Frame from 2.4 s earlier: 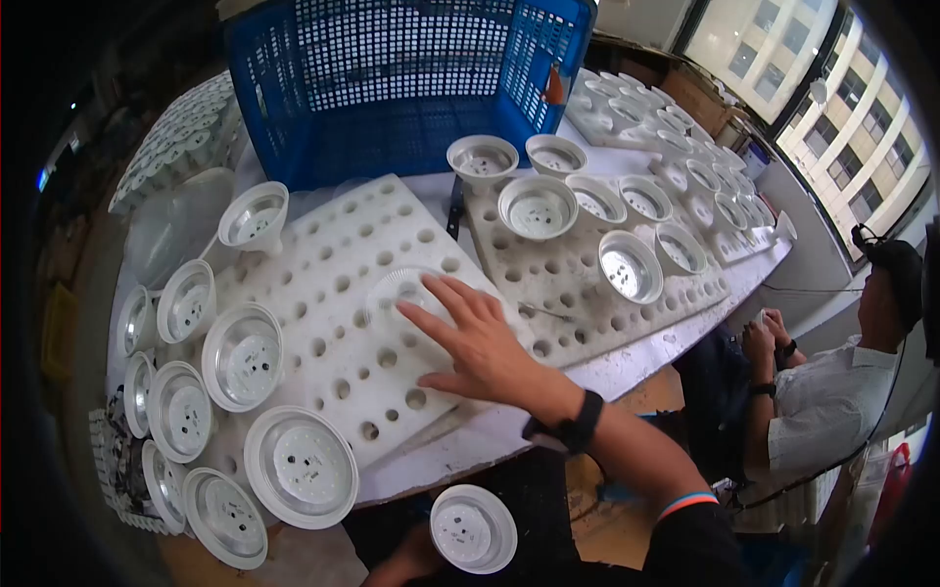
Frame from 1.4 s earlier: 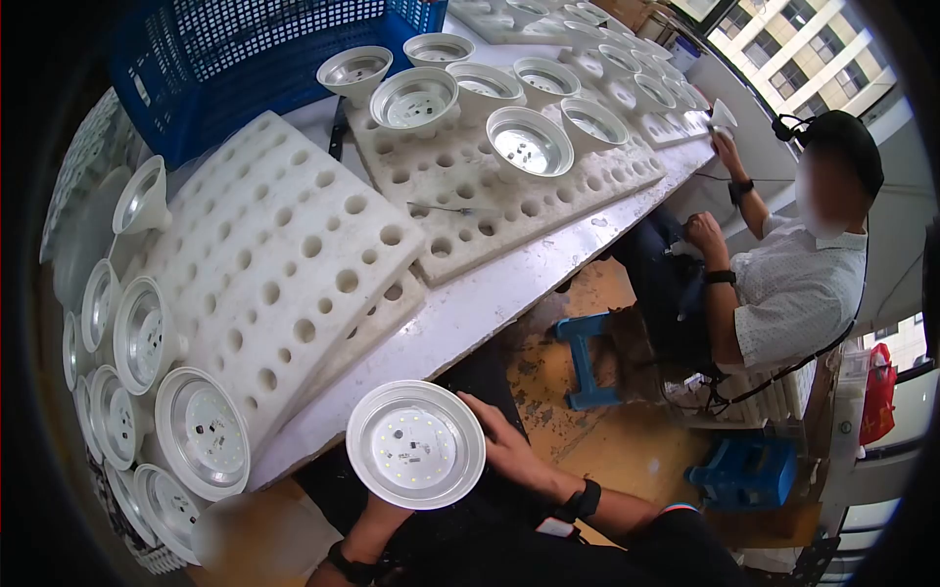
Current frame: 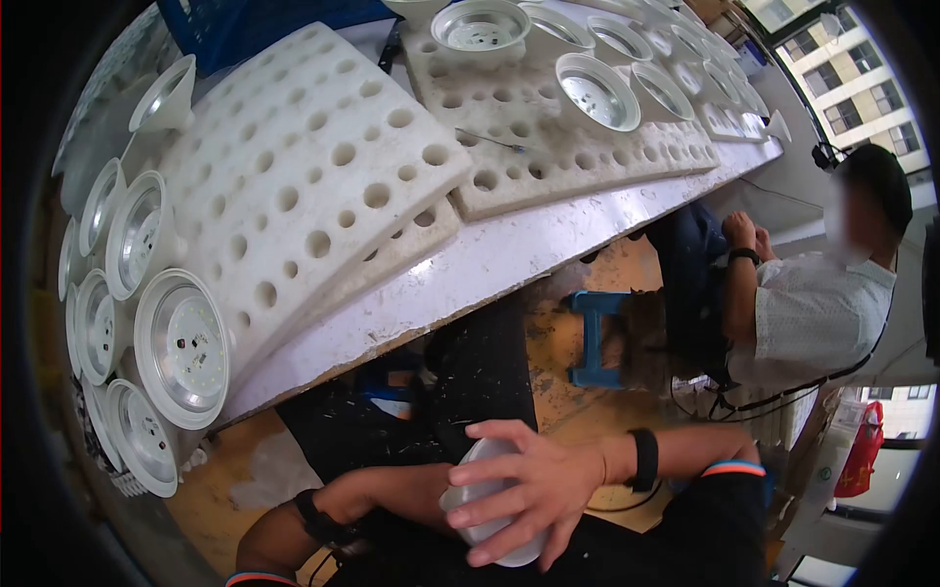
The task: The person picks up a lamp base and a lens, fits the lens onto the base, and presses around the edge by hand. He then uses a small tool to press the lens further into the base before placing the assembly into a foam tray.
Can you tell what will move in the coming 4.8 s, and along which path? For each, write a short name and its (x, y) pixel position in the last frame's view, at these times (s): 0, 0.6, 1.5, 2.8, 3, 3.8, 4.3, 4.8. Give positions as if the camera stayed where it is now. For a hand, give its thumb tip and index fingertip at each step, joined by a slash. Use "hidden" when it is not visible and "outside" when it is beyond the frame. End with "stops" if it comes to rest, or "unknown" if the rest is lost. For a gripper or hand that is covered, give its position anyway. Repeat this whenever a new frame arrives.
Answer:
white LED lamp base: (495, 503) (499, 392) (480, 409) (412, 440) (415, 442) (453, 457) (416, 478) (418, 468)
clear round plastic lens: (501, 496) (522, 389) (505, 407) (496, 170) (509, 168) stops
thin metal hand tool: (492, 141) (492, 141) (492, 141) hidden hidden (489, 128) (474, 225) (456, 361)
left hand: (474, 534)/(512, 488) (473, 430)/(469, 382) (438, 418)/(440, 402) (405, 409)/(414, 411) (406, 415)/(417, 404) (414, 484)/(445, 437) (398, 509)/(417, 426) (406, 489)/(422, 423)
right hand: (542, 567)/(471, 551) (519, 374)/(511, 327) (496, 391)/(488, 348) (463, 191)/(466, 121) (499, 239)/(509, 187) (523, 141)/(506, 125) (517, 121)/(517, 107) (500, 381)/(462, 343)

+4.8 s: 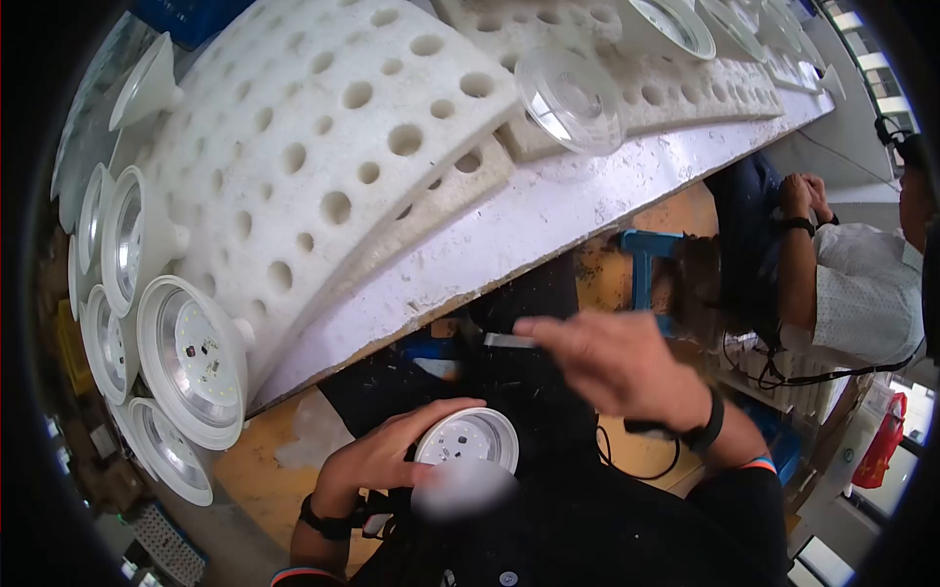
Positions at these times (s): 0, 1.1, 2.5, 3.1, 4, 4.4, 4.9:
white LED lamp base: (467, 455) (496, 477) (493, 488) (496, 490) (497, 486) (503, 479) (482, 471)
thin metal hand tool: (514, 340) (515, 418) (516, 437) (515, 434) (515, 430) (499, 411) (511, 411)
left hand: (456, 485)/(470, 398) (489, 482)/(499, 410) (475, 527)/(480, 431) (480, 519)/(498, 427) (476, 504)/(503, 426) (479, 453)/(518, 427) (460, 499)/(467, 410)
right hand: (563, 360)/(522, 323) (559, 432)/(506, 422) (564, 460)/(524, 431) (548, 461)/(525, 449) (554, 439)/(538, 424) (512, 441)/(504, 414) (542, 438)/(519, 404)

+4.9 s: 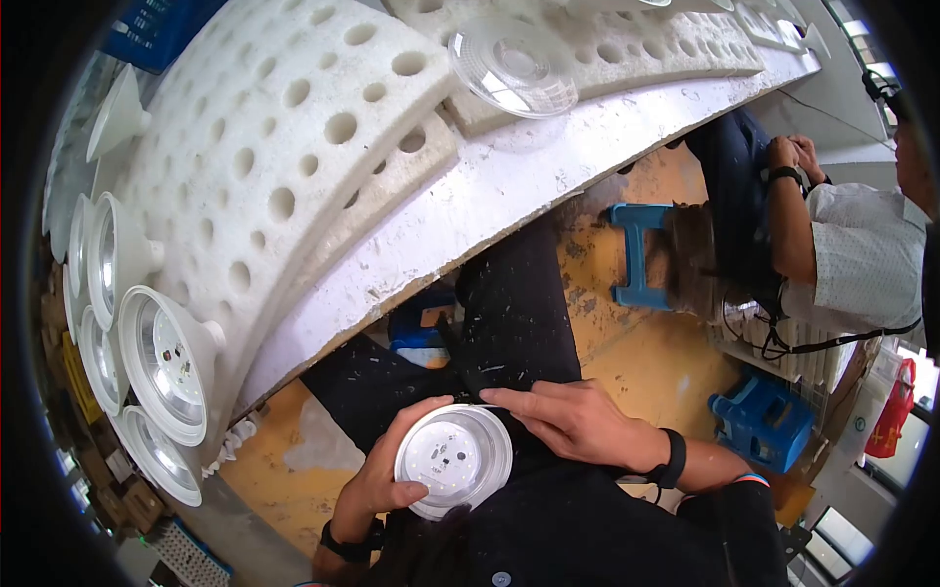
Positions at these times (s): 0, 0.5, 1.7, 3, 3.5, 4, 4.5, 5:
white LED lamp base: (454, 461) (464, 466) (464, 450) (465, 457) (465, 465) (477, 478) (477, 475) (477, 459)
thin metal hand tool: (483, 396) (485, 406) (484, 393) (479, 381) (477, 392) (474, 403) (471, 416) (449, 412)
left hand: (426, 491)/(440, 398) (461, 509)/(456, 401) (430, 500)/(447, 385) (430, 396)/(480, 396) (418, 398)/(482, 387) (435, 412)/(497, 422) (462, 397)/(498, 432) (473, 410)/(494, 412)
right hand: (518, 424)/(488, 389) (537, 428)/(494, 397) (494, 411)/(482, 390) (501, 416)/(483, 393) (505, 421)/(458, 386) (519, 446)/(455, 436) (525, 433)/(475, 412) (467, 431)/(446, 402)

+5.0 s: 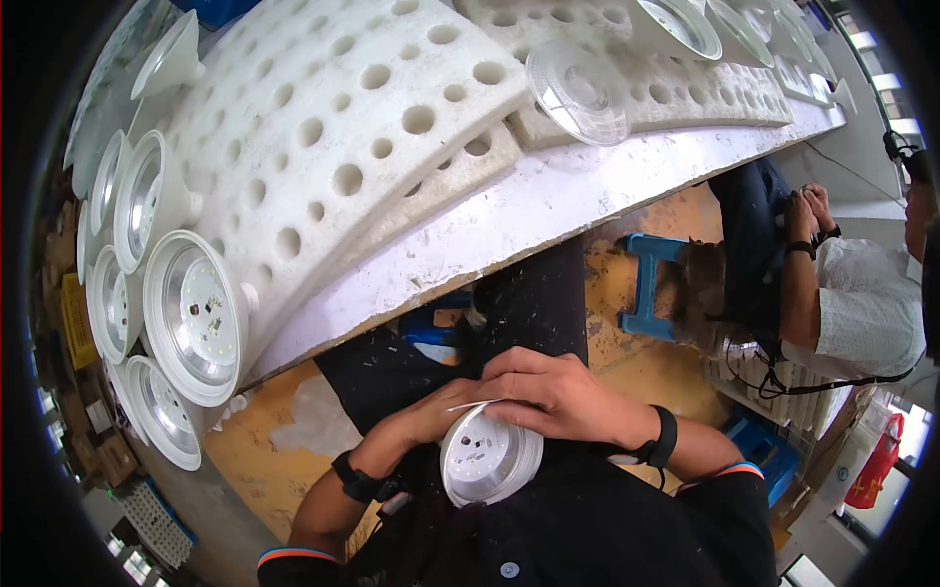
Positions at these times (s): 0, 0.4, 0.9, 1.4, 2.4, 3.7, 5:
white LED lamp base: (492, 453) (490, 429) (492, 440) (489, 443) (462, 401) (509, 365) (183, 45)
thin metal hand tool: (477, 404) (507, 375) (524, 373) (511, 370) (515, 346) hidden hidden
left hand: (492, 407)/(508, 413) (467, 454)/(484, 368) (478, 469)/(494, 377) (453, 446)/(498, 390) (422, 415)/(473, 346) (537, 478)/(395, 304) (205, 77)/outside
right hand: (491, 424)/(476, 394) (518, 393)/(508, 367) (561, 399)/(528, 375) (513, 391)/(506, 354) (505, 365)/(494, 388) (565, 288)/(522, 281) unknown

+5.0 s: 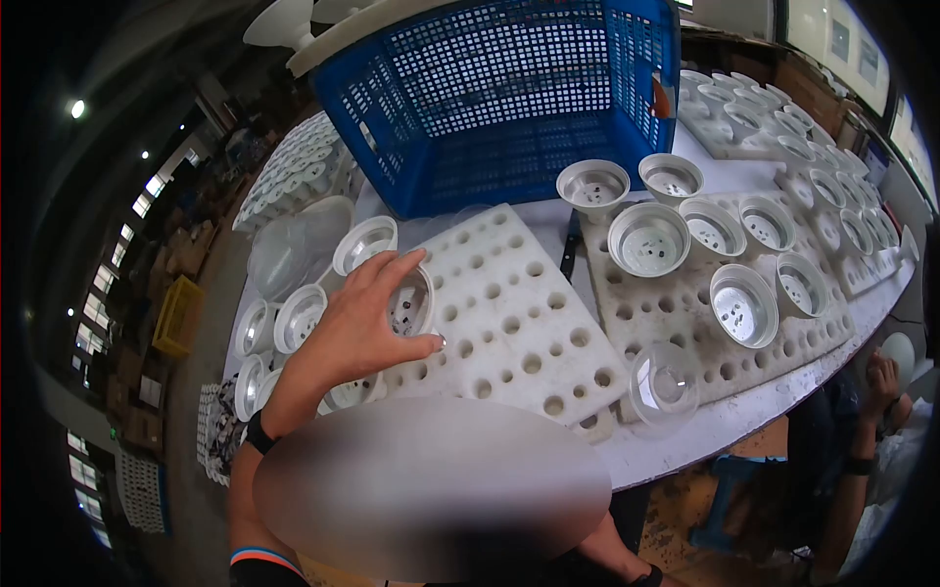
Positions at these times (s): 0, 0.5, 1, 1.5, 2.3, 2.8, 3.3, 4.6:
white LED lamp base: (405, 301) (390, 211) (444, 202) (452, 207) (439, 210) stops
thin metal hand tool: hidden hidden hidden hidden (653, 468) (714, 441) (772, 319) (566, 576)
white LED lamp base: (743, 305) (743, 305) (743, 305) (743, 305) (743, 305) (743, 305) (739, 311) outside
left hand: (427, 347)/(411, 251) (410, 222)/(376, 157) (470, 212)/(442, 166) (481, 222)/(459, 173) unknown

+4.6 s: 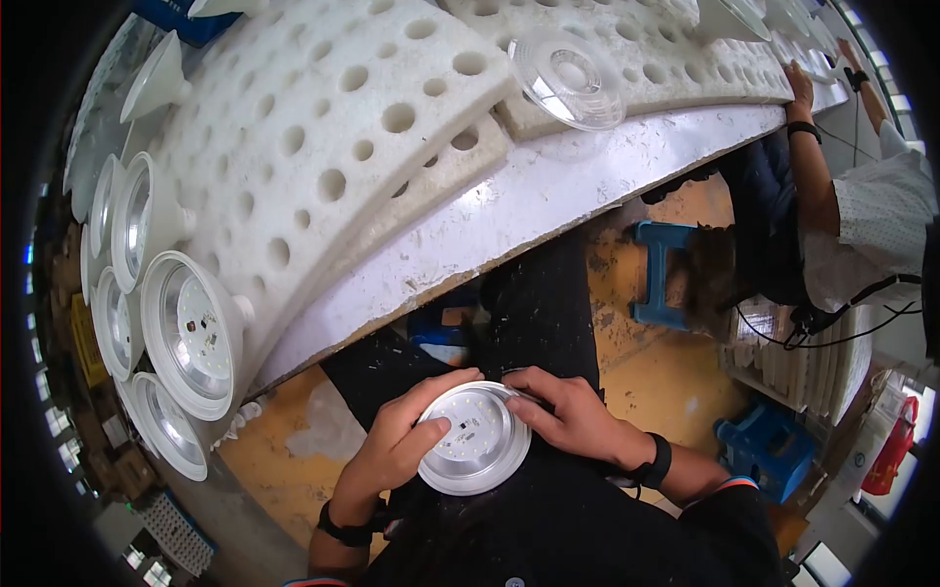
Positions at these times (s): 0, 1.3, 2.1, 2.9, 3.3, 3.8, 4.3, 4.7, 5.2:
thin metal hand tool: (520, 392) (511, 371) (501, 367) (490, 353) (498, 368) (486, 381) (486, 373) (509, 411) (480, 403)
white LED lamp base: (473, 437) (469, 429) (441, 415) (449, 427) (452, 430) (440, 443) (438, 429) (446, 457) (452, 465)
left hand: (443, 428)/(466, 374) (429, 421)/(447, 367) (421, 422)/(411, 361) (430, 483)/(411, 359) (449, 503)/(394, 372) (424, 419)/(441, 378) (403, 405)/(416, 367) (420, 431)/(438, 397) (441, 423)/(461, 402)
right hand: (510, 408)/(505, 383) (498, 395)/(481, 367) (489, 406)/(470, 370) (476, 376)/(461, 371) (486, 398)/(468, 380) (479, 411)/(460, 384) (479, 404)/(464, 378) (499, 442)/(481, 404) (522, 418)/(481, 391)

